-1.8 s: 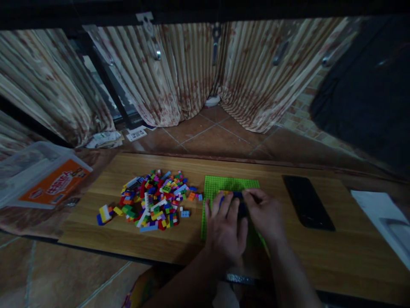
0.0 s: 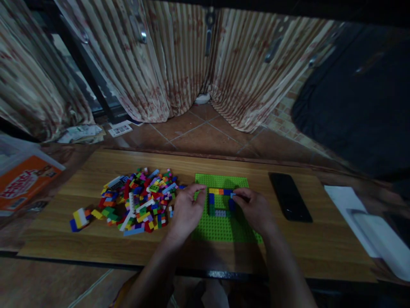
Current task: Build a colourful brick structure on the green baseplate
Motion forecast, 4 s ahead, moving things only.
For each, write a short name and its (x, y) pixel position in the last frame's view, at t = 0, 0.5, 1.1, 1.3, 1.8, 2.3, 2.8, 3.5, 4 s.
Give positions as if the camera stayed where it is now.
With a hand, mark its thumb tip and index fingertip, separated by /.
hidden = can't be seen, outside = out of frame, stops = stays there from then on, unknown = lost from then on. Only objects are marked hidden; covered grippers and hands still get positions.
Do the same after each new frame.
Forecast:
right hand: (234, 196)/(232, 196) (234, 197)/(231, 196) (234, 195)/(231, 197) (234, 195)/(230, 197) (233, 194)/(229, 196) (235, 191)/(233, 195) (230, 195)/(235, 199) stops

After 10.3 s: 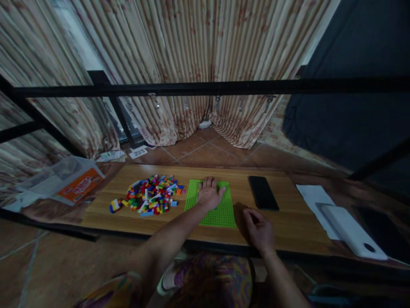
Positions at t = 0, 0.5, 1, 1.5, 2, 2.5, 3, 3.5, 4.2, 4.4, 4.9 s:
yellow and white brick stack: (115, 204) (115, 204) (115, 204) (115, 204) (115, 204) (115, 204) (114, 206) (107, 208) (130, 216) (139, 219) (163, 228)
dark blue brick: (111, 209) (111, 209) (111, 209) (111, 209) (111, 209) (111, 209) hidden hidden hidden hidden (164, 234)
left hand: (224, 188)/(217, 179) (204, 189)/(204, 179) (200, 224)/(202, 208) (202, 230)/(204, 214) (204, 232)/(204, 215) (153, 223)/(151, 207) (118, 211)/(113, 198) (113, 208)/(106, 201) (125, 202)/(125, 196) (126, 203)/(131, 197) (161, 217)/(166, 227)
right hand: (246, 212)/(243, 212) (244, 209)/(247, 210) (222, 219)/(226, 209) (218, 189)/(221, 184) (197, 191)/(202, 182) (192, 199)/(197, 188) (179, 228)/(176, 220) (165, 240)/(159, 234) (166, 237)/(160, 234) (164, 229)/(160, 224) (164, 218)/(165, 219)

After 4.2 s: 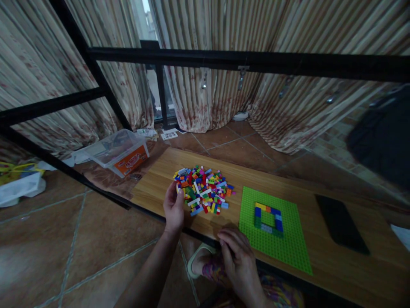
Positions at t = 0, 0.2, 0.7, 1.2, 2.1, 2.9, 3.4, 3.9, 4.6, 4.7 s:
yellow and white brick stack: (186, 208) (197, 215) (233, 237) (239, 248) (237, 281) (228, 229) (227, 214) (233, 196) hidden hidden
dark blue brick: hidden hidden (226, 241) (226, 237) (221, 259) (216, 225) hidden hidden (209, 205) (210, 204)
left hand: (181, 190)/(176, 182) (187, 194)/(186, 187) (234, 226)/(232, 235) (245, 245)/(240, 249) (244, 279)/(241, 270) (231, 228)/(227, 232) (226, 212)/(222, 217) (223, 208)/(222, 209) (222, 212)/(219, 200) (222, 213)/(218, 198)
right hand: (224, 243)/(216, 237) (226, 234)/(219, 227) (234, 226)/(229, 225) (245, 239)/(239, 244) (245, 280)/(238, 292) (233, 226)/(230, 238) (231, 210)/(230, 219) (239, 199)/(234, 201) (232, 206)/(226, 193) (233, 206)/(228, 193)

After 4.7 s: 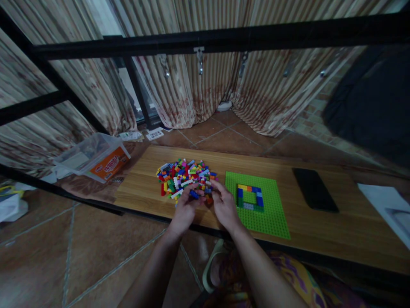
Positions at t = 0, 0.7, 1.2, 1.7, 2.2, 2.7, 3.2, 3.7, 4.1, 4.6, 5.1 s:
dark blue brick: (194, 194) (221, 187) (267, 184) (250, 186) (224, 198) (228, 203) (230, 194) (225, 197) (233, 200) (229, 196) (226, 199)
small purple brick: hidden hidden hidden hidden hidden hidden (192, 163) (217, 191) (217, 191) (211, 193) (211, 194)
left hand: (203, 199)/(200, 187) (220, 209)/(218, 186) (229, 208)/(229, 190) (206, 192)/(207, 178) (189, 174)/(197, 170) (183, 174)/(192, 168) (191, 167)/(198, 164) (218, 191)/(219, 189) (220, 195)/(222, 191) (212, 196)/(211, 189) (215, 199)/(213, 187)
right hand: (214, 191)/(208, 181) (225, 192)/(222, 186) (264, 186)/(265, 185) (249, 187)/(249, 186) (226, 201)/(222, 198) (231, 205)/(227, 204) (232, 197)/(230, 188) (227, 192)/(223, 189) (221, 192)/(217, 192) (220, 190)/(217, 190) (214, 192)/(210, 195)

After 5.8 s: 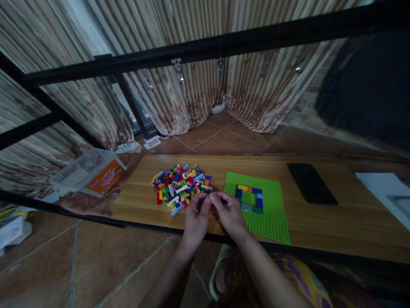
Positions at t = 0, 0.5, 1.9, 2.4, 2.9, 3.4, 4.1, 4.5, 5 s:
small purple brick: (209, 198) (209, 200) (206, 198) (198, 196) hidden hidden hidden hidden hidden
left hand: (211, 198)/(210, 197) (212, 199)/(212, 200) (208, 196)/(207, 198) (200, 196)/(198, 195) (195, 194)/(195, 189) (185, 198)/(185, 194) (184, 212)/(182, 207) (210, 217)/(214, 215) (172, 199)/(173, 194)
right hand: (211, 195)/(208, 200) (212, 196)/(210, 201) (207, 194)/(205, 197) (212, 191)/(210, 196) (213, 191)/(208, 195) (217, 204)/(214, 200) (221, 201)/(215, 198) (229, 197)/(222, 195) (238, 205)/(231, 203)

